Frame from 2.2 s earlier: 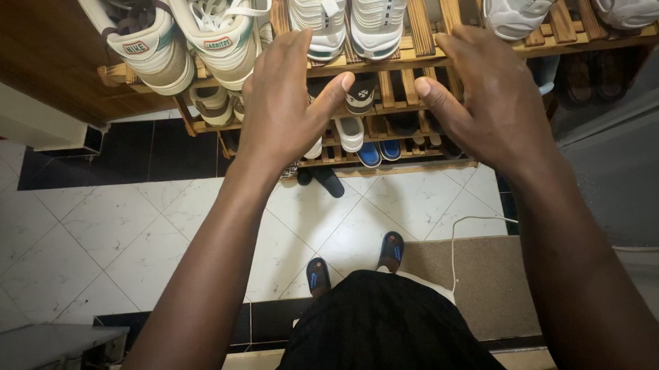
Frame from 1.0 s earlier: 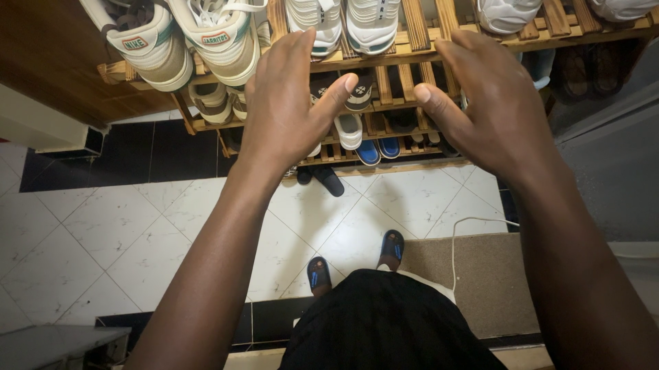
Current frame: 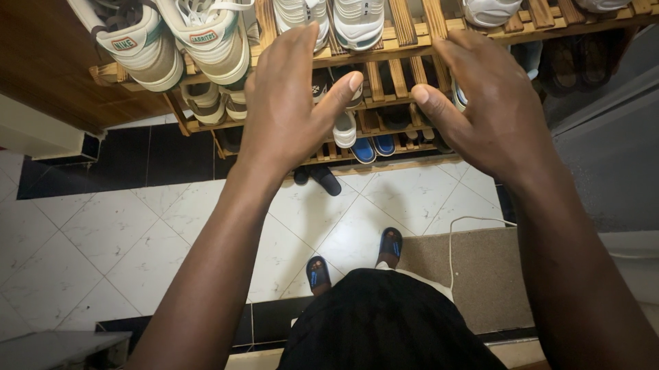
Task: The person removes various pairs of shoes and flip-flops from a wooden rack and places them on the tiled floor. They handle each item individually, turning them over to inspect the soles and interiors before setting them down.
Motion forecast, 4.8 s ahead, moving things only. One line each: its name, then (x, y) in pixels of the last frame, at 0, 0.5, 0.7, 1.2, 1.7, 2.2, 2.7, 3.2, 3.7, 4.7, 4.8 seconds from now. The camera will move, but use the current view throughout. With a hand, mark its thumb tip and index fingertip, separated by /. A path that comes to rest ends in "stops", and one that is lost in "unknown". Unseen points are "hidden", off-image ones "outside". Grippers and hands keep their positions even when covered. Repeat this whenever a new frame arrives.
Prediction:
left hand: (355, 80)/(309, 25) (364, 81)/(315, 23) (365, 80)/(316, 22) (378, 79)/(332, 20) (388, 84)/(340, 17) (400, 95)/(351, 16) (428, 83)/(372, 3) (432, 24)/outside outside outside outside
right hand: (422, 94)/(446, 42) (424, 95)/(453, 41) (425, 94)/(454, 41) (428, 95)/(455, 45) (428, 100)/(455, 47) (428, 112)/(459, 47) (440, 88)/(480, 22) (496, 35)/outside outside outside outside

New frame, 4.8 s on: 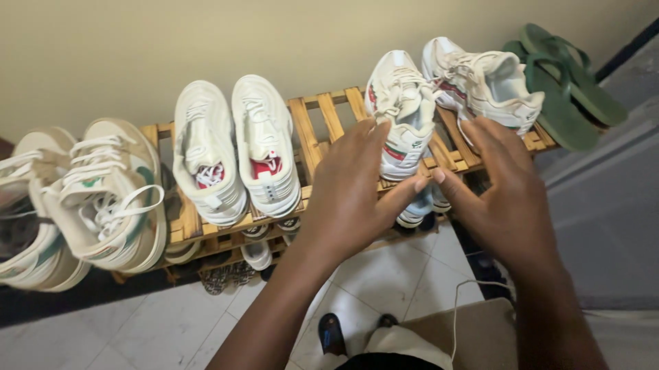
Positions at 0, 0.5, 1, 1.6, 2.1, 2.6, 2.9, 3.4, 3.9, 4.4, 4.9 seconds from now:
white sneaker with red and green stripe: (402, 111) (401, 101) (399, 104) (392, 118) (301, 206) (199, 310) outside outside outside outside outside
white sneaker with red and green stripe: (482, 90) (482, 90) (478, 92) (473, 84) (399, 117) (299, 173) (224, 218) (94, 366) outside outside outside
left hand: (421, 182)/(383, 121) (434, 162)/(416, 119) (431, 160)/(417, 141) (490, 192)/(457, 193) (459, 283)/(430, 313) outside outside outside outside outside outside
right hand: (438, 176)/(469, 125) (491, 142)/(533, 92) (497, 136)/(517, 117) (497, 173)/(521, 162) (455, 224)/(476, 202) (357, 314)/(381, 283) outside/(274, 362) outside outside outside outside

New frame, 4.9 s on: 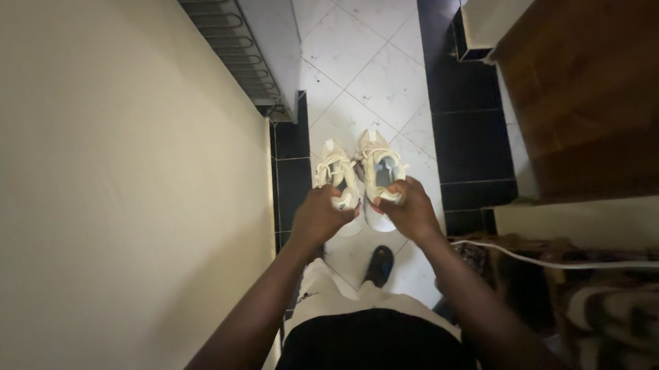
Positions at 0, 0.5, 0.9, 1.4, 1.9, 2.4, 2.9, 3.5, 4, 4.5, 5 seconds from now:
white sneaker with red and green stripe: (338, 180) (326, 175) (314, 160) (301, 159) (288, 167) (306, 177) stops
white sneaker with red and green stripe: (381, 175) (365, 176) (348, 161) (329, 158) (327, 170) stops
left hand: (356, 214)/(335, 195) (319, 183)/(309, 167) (315, 169)/(307, 159) (300, 170)/(296, 161) (302, 157)/(297, 147) (356, 140)/(360, 134) (542, 210)/(567, 196) outside outside outside outside
right hand: (374, 201)/(389, 196) (347, 175)/(360, 172) (331, 165)/(340, 159) (319, 169)/(322, 159) (315, 150)/(314, 145) (361, 142)/(361, 138) (600, 234)/(615, 225) outside outside outside outside

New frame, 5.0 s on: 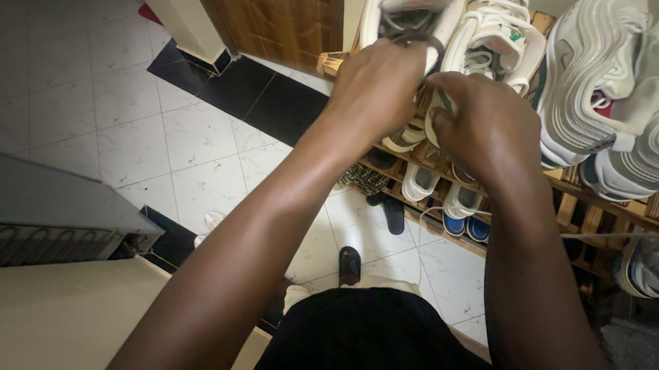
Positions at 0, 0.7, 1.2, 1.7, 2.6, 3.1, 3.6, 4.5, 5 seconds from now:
beige and green Nike sneaker with brown laces inside: (410, 26) (395, 60) (395, 57) (345, 100) (253, 156) (273, 132) (276, 146) (237, 166) (260, 203)
left hand: (400, 89)/(415, 67) (368, 137)/(393, 109) (380, 172)/(386, 140) (273, 175)/(268, 138) (184, 195)/(218, 159) (197, 174)/(238, 150) (195, 180)/(234, 158) (136, 185)/(171, 178) (201, 203)/(211, 213)
right hand: (438, 117)/(432, 80) (441, 68)/(464, 30) (385, 84)/outside (346, 102)/(345, 56) (298, 193)/(295, 175) (278, 193)/(270, 199) (270, 190)/(258, 177) (164, 208)/(184, 194) (207, 219)/(211, 205)

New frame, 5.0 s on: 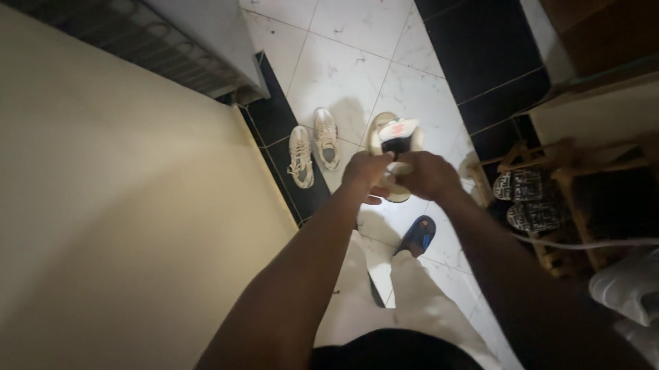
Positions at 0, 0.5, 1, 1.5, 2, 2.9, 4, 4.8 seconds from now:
beige and green Nike sneaker with brown laces inside: (393, 149) (376, 131) stops
beige and green Nike sneaker with white laces: outside outside outside outside outside outside outside (417, 162)
left hand: (392, 152)/(384, 162) (379, 145)/(378, 153) (394, 135)/(398, 131) (570, 170)/(549, 139) outside outside outside/(637, 77) (418, 168)/(393, 150)
right hand: (391, 179)/(398, 160) (383, 155)/(385, 145) (391, 141)/(385, 130) (546, 169)/(558, 135) outside outside outside (412, 202)/(419, 186)

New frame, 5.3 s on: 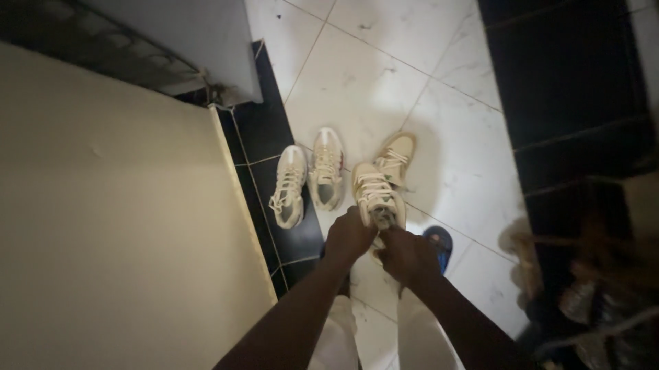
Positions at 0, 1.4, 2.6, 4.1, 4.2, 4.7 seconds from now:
beige and green Nike sneaker with white laces: (378, 200) (369, 137) stops
black and white patterned slide sandal: hidden hidden (613, 307) (487, 252) (461, 239) (347, 175)
left hand: (375, 223)/(357, 216) (390, 164)/(395, 167) (584, 312)/(564, 317) (430, 267)/(429, 270) (414, 261)/(413, 261) (331, 215)/(328, 206)
right hand: (379, 255)/(386, 241) (390, 172)/(388, 164) (615, 331)/(635, 318) (473, 273)/(487, 265) (449, 260)/(464, 248) (352, 191)/(355, 178)

